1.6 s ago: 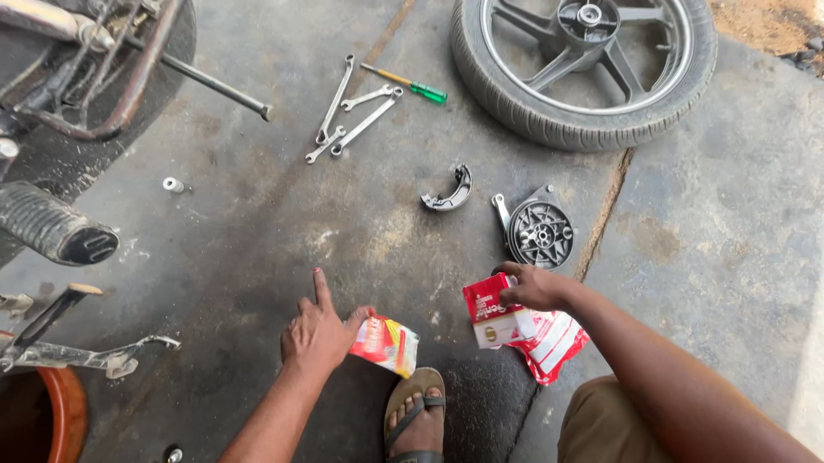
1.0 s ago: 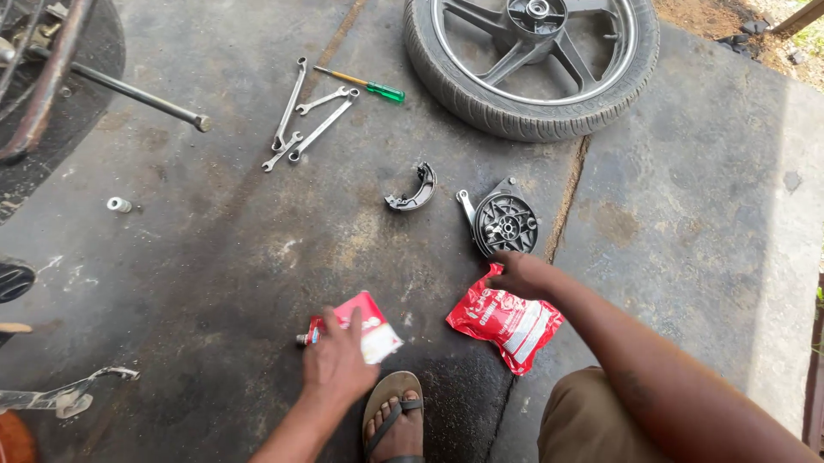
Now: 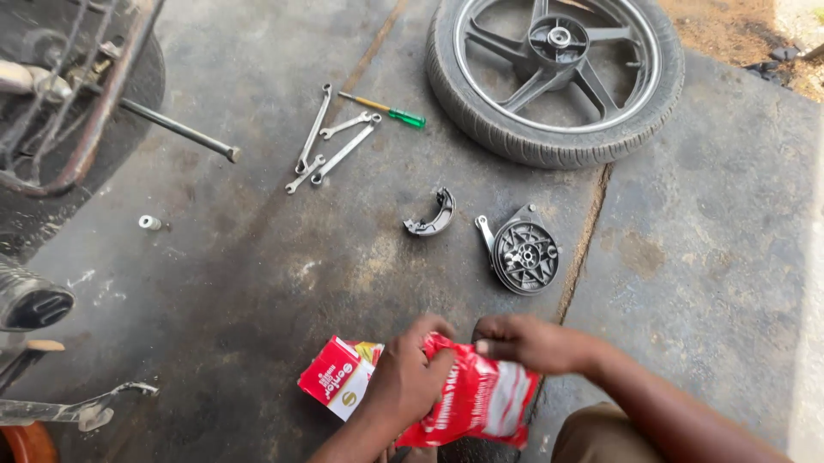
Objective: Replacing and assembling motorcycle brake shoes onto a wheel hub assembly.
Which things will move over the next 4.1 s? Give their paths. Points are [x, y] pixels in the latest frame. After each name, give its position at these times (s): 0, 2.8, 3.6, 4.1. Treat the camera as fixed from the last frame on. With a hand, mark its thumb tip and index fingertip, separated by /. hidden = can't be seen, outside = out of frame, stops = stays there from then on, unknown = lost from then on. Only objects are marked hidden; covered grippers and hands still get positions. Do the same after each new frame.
red plastic brake shoe packet: [471, 396] [542, 432] [520, 337] [550, 363]
left hand: [464, 355]/[467, 329] [446, 424]/[447, 419] [423, 360]/[421, 294] [450, 373]/[445, 318]
right hand: [478, 351]/[489, 358] [586, 429]/[582, 382] [590, 300]/[569, 297] [563, 375]/[560, 360]

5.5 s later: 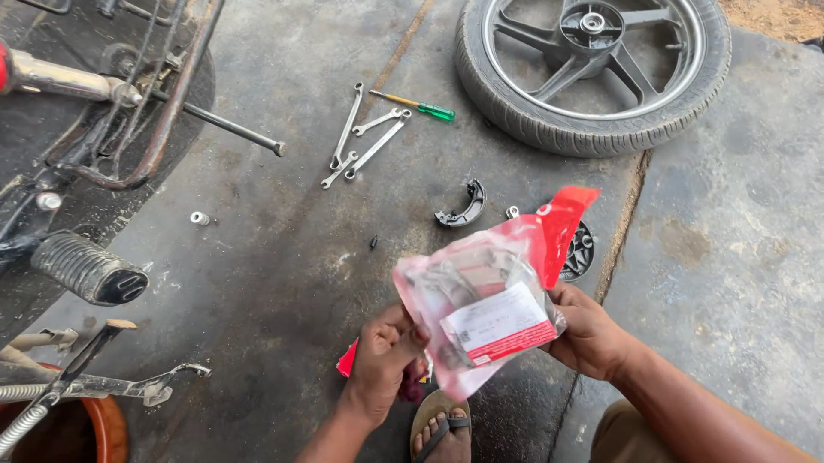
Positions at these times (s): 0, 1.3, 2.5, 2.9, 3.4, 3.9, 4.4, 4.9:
red plastic brake shoe packet: [487, 302] [453, 291] [399, 328] [390, 300] [434, 297] [478, 312] [397, 296] [451, 356]
new silver brake shoe: hidden [492, 351] [516, 311] stops
new silver brake shoe: hidden hidden [442, 347] hidden hidden hidden [512, 303] [491, 308]
maroon rag: [413, 377] hidden [405, 369] [419, 370] [469, 385] hidden hidden hidden
left hand: [428, 337]/[432, 332] [477, 319]/[450, 298] [385, 303]/[390, 300] [395, 308]/[411, 309] [448, 308]/[466, 304] [414, 278]/[416, 285] [337, 275]/[334, 266] [329, 298]/[323, 283]
right hand: [536, 309]/[510, 292] [488, 373]/[498, 347] [510, 313]/[507, 292] [439, 364]/[427, 339] [467, 350]/[452, 304] [504, 292]/[492, 276] [516, 297]/[532, 275] [474, 364]/[459, 371]

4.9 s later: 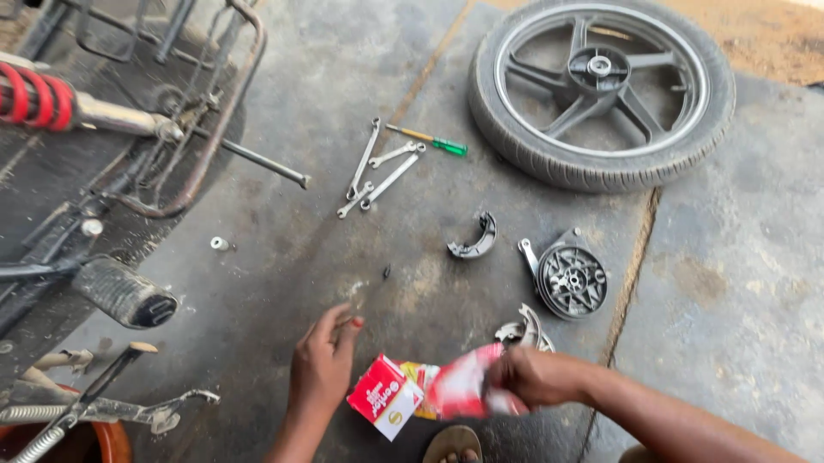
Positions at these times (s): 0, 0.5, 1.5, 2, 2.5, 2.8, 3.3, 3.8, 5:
red plastic brake shoe packet: [474, 385] [454, 375] [452, 349] [506, 315] [298, 22] [288, 2] outside outside hidden
left hand: [363, 324]/[354, 308] [434, 366]/[438, 347] unknown
right hand: [503, 394]/[487, 400] [438, 367]/[429, 342] [456, 365]/[434, 333] [532, 278]/[539, 284] [475, 71]/outside [428, 381]/[423, 329] [505, 301]/[511, 295] [633, 267]/[614, 253] [492, 160]/[477, 146]

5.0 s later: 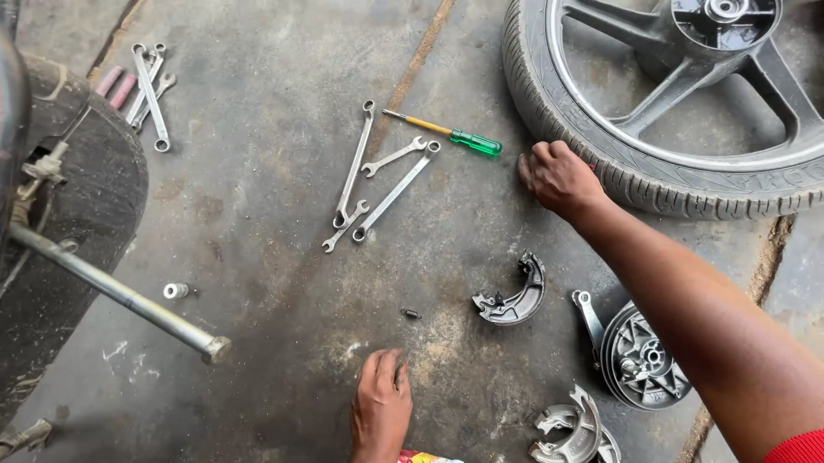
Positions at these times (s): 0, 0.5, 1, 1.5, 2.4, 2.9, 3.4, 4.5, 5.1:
new silver brake shoe: [582, 432] [582, 432] [582, 432] [582, 432] [595, 457] [571, 455] [511, 438] outside outside
round brake backing plate with lever: [648, 356] [648, 356] [648, 356] [648, 356] [648, 356] [648, 356] [665, 382] [637, 436] [643, 423]
small black spring: [411, 314] [426, 327] hidden hidden hidden hidden hidden hidden hidden
left hand: [402, 373]/[396, 354] [405, 355]/[410, 325] [475, 393]/[463, 385] outside outside [570, 447]/[584, 453] [519, 415]/[517, 432] [543, 447]/[530, 452] [553, 454]/outside
right hand: [543, 180]/[522, 154] [587, 313]/[575, 297] outside outside [612, 455]/[626, 436] outside [710, 425]/[717, 414] [716, 397]/[711, 379] [711, 385]/[696, 364]

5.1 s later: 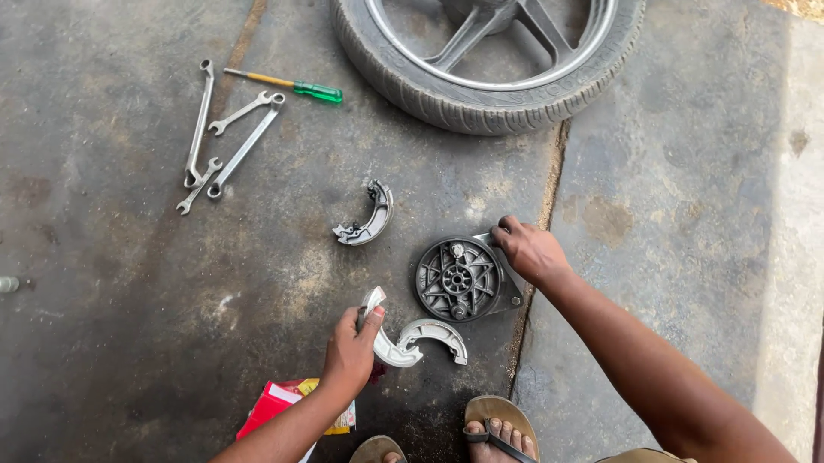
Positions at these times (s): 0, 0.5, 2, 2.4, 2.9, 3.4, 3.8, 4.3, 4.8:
new silver brake shoe: [381, 341] [393, 354] [414, 373] [395, 370] [381, 366] [382, 362] [380, 356] [393, 380] [387, 377]
small black spring: hidden hidden hidden hidden [422, 351] [414, 368] [403, 357] hidden hidden
left hand: [381, 309]/[376, 328] [379, 314]/[395, 324] [397, 325]/[418, 335] [414, 328]/[412, 324] [395, 319]/[395, 323] [391, 313]/[396, 321] [387, 311]/[385, 311] [420, 345]/[416, 335] [409, 340]/[407, 329]
right hand: [505, 242]/[496, 230] [457, 306]/[449, 300] [432, 344]/[431, 326] [449, 329]/[441, 302] [433, 349]/[414, 338] [426, 375]/[417, 364] [425, 365]/[417, 358] [433, 335]/[422, 327] [433, 341]/[424, 329]

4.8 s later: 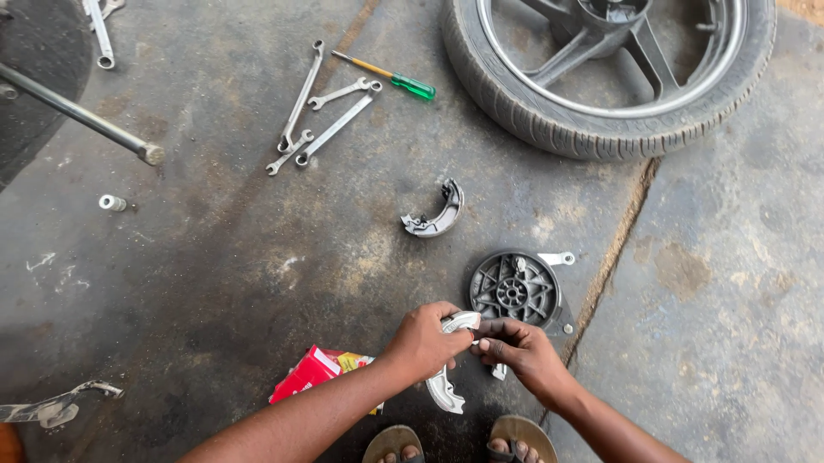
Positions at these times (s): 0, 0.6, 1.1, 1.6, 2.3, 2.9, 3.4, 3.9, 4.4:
new silver brake shoe: [498, 369] [498, 369] [498, 369] [498, 369] [498, 369] [498, 369] [498, 369] [498, 369] [460, 332]
new silver brake shoe: [439, 364] [395, 352] [346, 338] [333, 335] [349, 314] [366, 309] [356, 307] [360, 310] [359, 315]
worn grey brake shoe: [442, 217] [421, 220] [393, 276] [392, 276] [424, 283] stops
worn grey brake shoe: hidden hidden [424, 218] [424, 218] [424, 218] [424, 218] [437, 216] [407, 266] [402, 271]
small black spring: hidden hidden hidden hidden [376, 273] [382, 266] [387, 261] [395, 266] [387, 254]
left hand: [468, 333]/[464, 324] [422, 372]/[408, 358] [363, 330]/[342, 324] [351, 311]/[329, 310] [371, 285]/[359, 273] [394, 264]/[382, 250] [386, 265]/[369, 246] [384, 272]/[376, 252] [390, 282]/[379, 250]
right hand: [484, 342]/[476, 331] [437, 230]/[438, 226] [402, 303]/[408, 278] [419, 281]/[420, 263] [497, 196]/[511, 193] [466, 281]/[470, 267] [433, 237]/[415, 217] [422, 262]/[423, 257] [465, 324]/[461, 312]

